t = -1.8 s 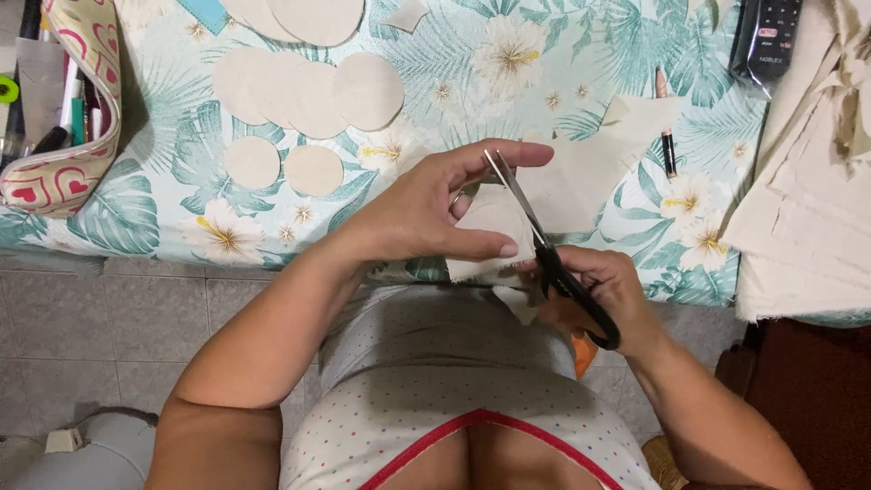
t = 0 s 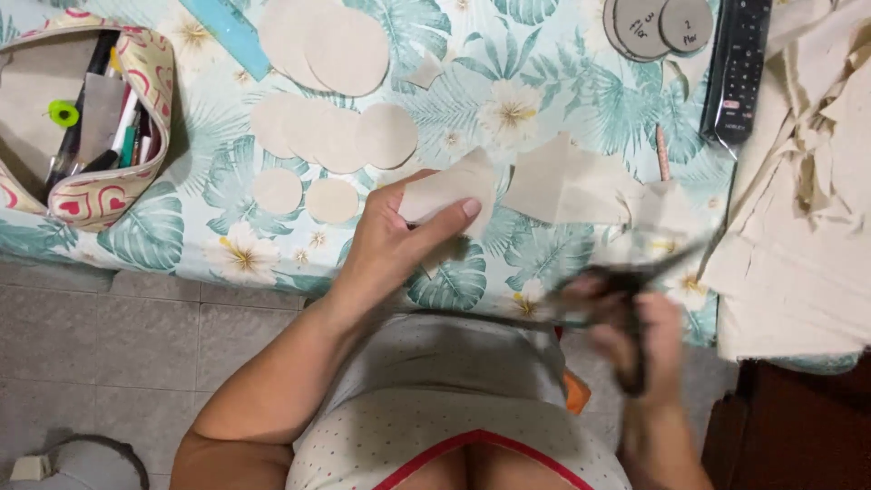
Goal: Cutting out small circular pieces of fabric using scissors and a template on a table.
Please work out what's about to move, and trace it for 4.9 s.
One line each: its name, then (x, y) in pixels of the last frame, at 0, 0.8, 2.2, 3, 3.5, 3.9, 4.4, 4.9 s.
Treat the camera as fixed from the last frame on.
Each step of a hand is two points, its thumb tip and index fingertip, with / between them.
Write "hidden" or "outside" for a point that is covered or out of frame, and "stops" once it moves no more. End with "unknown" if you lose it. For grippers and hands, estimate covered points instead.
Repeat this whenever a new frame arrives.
black-handled scissors: (631, 289) (538, 283) (534, 289) (535, 288) (542, 280) stops
cream fabric piece, small circle: (449, 195) (505, 221) (497, 219) (497, 211) (507, 221) (510, 218) (512, 208) (516, 199)
left hand: (475, 212)/(478, 198) (535, 244)/(526, 235) (531, 236)/(527, 223) (531, 226)/(527, 222) (541, 241)/(540, 230) (540, 242)/(542, 224) (532, 236)/(526, 230) (536, 233)/(527, 231)
right hand: (600, 312)/(594, 288) (504, 303)/(514, 323) (507, 305)/(520, 337) stops

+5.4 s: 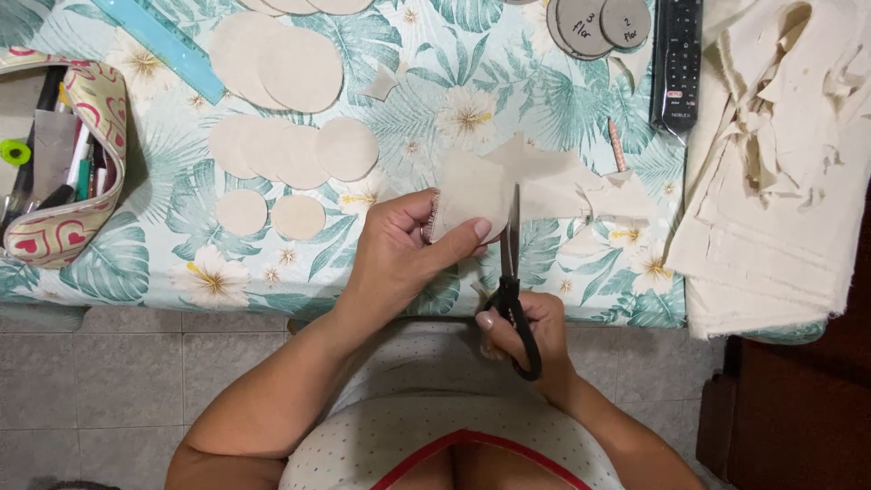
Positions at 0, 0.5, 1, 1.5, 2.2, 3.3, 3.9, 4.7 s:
cream fabric piece, small circle: (475, 199) (486, 205) (483, 204) (486, 201) (487, 204) (485, 219) (483, 218) (489, 227)
left hand: (491, 231)/(485, 228) (497, 242)/(490, 239) (494, 239)/(484, 236) (494, 234)/(486, 234) (491, 232)/(485, 232) (486, 242)/(480, 239) (484, 236)/(474, 236) (487, 241)/(475, 243)

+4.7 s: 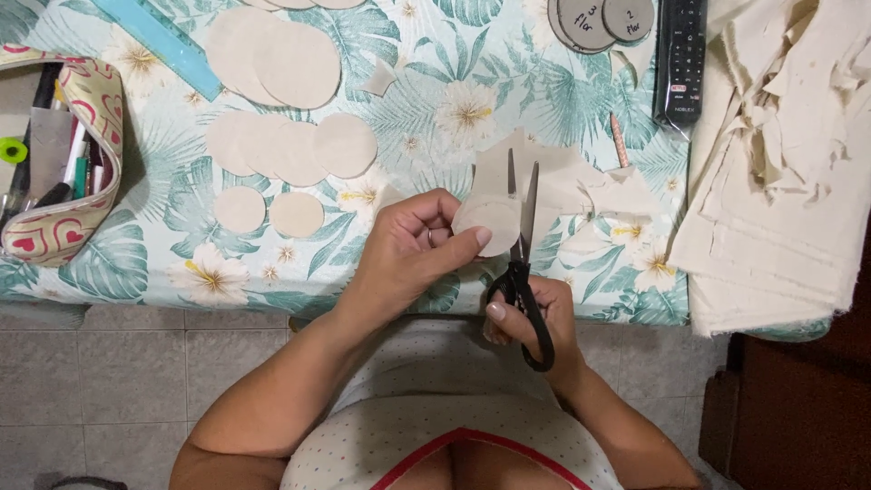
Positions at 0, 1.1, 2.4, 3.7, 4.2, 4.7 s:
left hand: (486, 238)/(474, 241) (486, 235)/(474, 238) (484, 225)/(478, 221) (490, 235)/(485, 233) stops

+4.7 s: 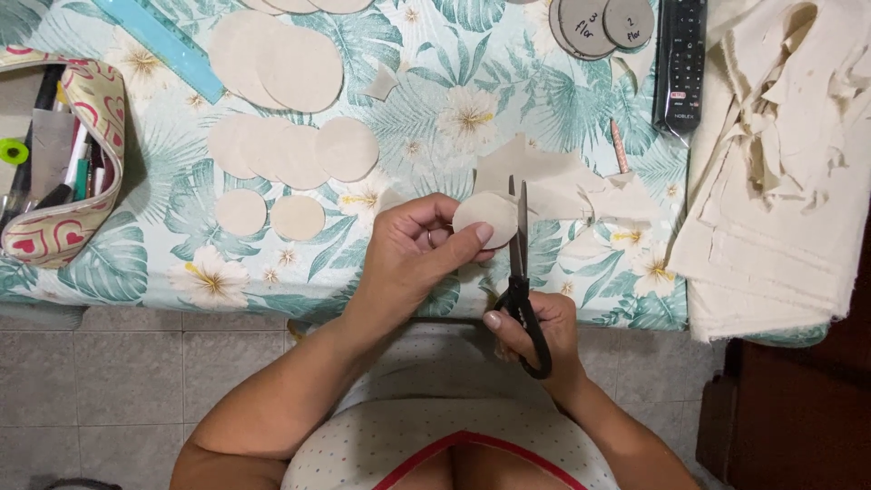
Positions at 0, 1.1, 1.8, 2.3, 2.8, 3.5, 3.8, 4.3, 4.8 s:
left hand: (489, 234)/(484, 233) (502, 246)/(493, 245) (496, 241)/(490, 237) (490, 237)/(484, 234) (486, 233)/(481, 230) (492, 242)/(487, 236) (490, 238)/(484, 235) (487, 235)/(482, 234) (482, 231)/(478, 231)

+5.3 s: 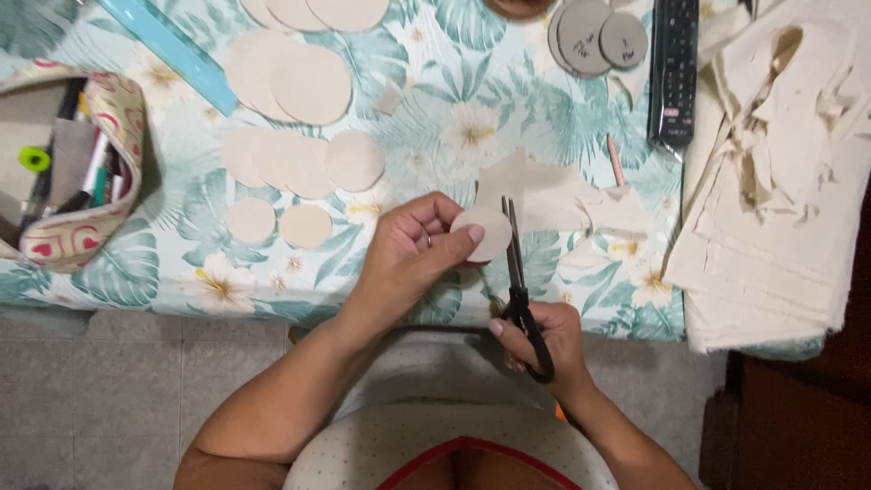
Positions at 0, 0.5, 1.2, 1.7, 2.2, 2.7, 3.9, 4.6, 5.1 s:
black-handled scissors: (519, 294) (586, 254) (585, 187) (577, 186) (577, 186) (577, 186) (577, 186) (601, 193) outside
cream fabric piece, small circle: (480, 233) (474, 250) (303, 238) (294, 242) (267, 297) (313, 243) (312, 222) (312, 222) hidden
cream fabric piece with traced circle: hidden hidden (397, 247) (397, 247) (397, 247) (397, 247) (397, 247) (412, 255) outside
left hand: (484, 235)/(480, 237) (466, 249)/(461, 248) (284, 235)/(286, 240) (279, 246)/(281, 243) (254, 301)/(248, 292) (230, 247)/(233, 237) (304, 250)/(307, 250) (412, 269)/(399, 246) outside
right hand: (490, 322)/(511, 351) (543, 281)/(562, 272) (598, 231)/(612, 209) (467, 221)/(469, 212) (329, 281)/(328, 244) (320, 237)/(332, 247) (438, 183)/(464, 173) (610, 239)/(629, 183) outside

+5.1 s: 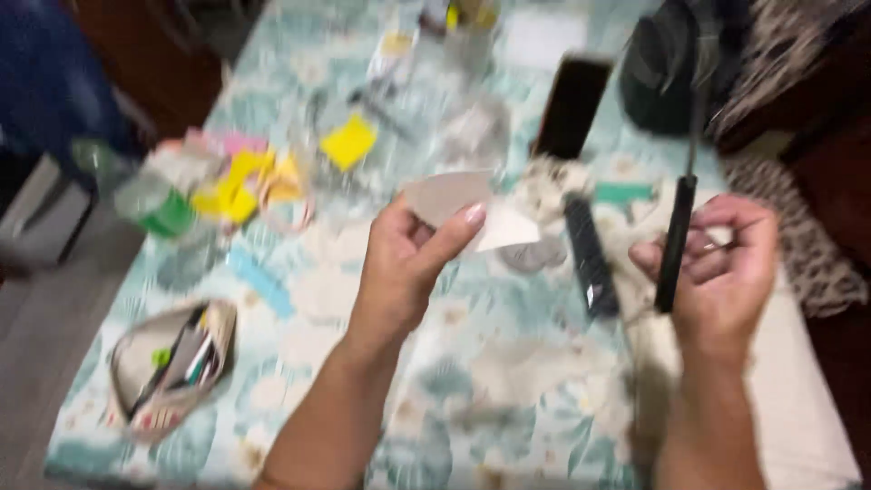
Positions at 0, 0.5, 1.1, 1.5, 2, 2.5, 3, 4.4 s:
black-handled scissors: (685, 191) (528, 218) (499, 267) (528, 258) (536, 255) (532, 256) (524, 254) (511, 267)
cream fabric piece with traced circle: (467, 208) (471, 198) (494, 197) (513, 218) (521, 218) (514, 216) (504, 208) (484, 203)
left hand: (473, 217)/(469, 200) (463, 190)/(452, 159) (485, 202)/(459, 194) (515, 224)/(470, 201) (527, 226)/(484, 194) (520, 222)/(477, 187) (511, 218)/(468, 182) (490, 208)/(460, 179)
right hand: (636, 251)/(698, 222) (509, 261)/(495, 229) (471, 290)/(470, 276) (490, 282)/(485, 283) (498, 282)/(487, 289) (493, 284)/(485, 299) (489, 292)/(482, 297) (474, 295)/(481, 325)

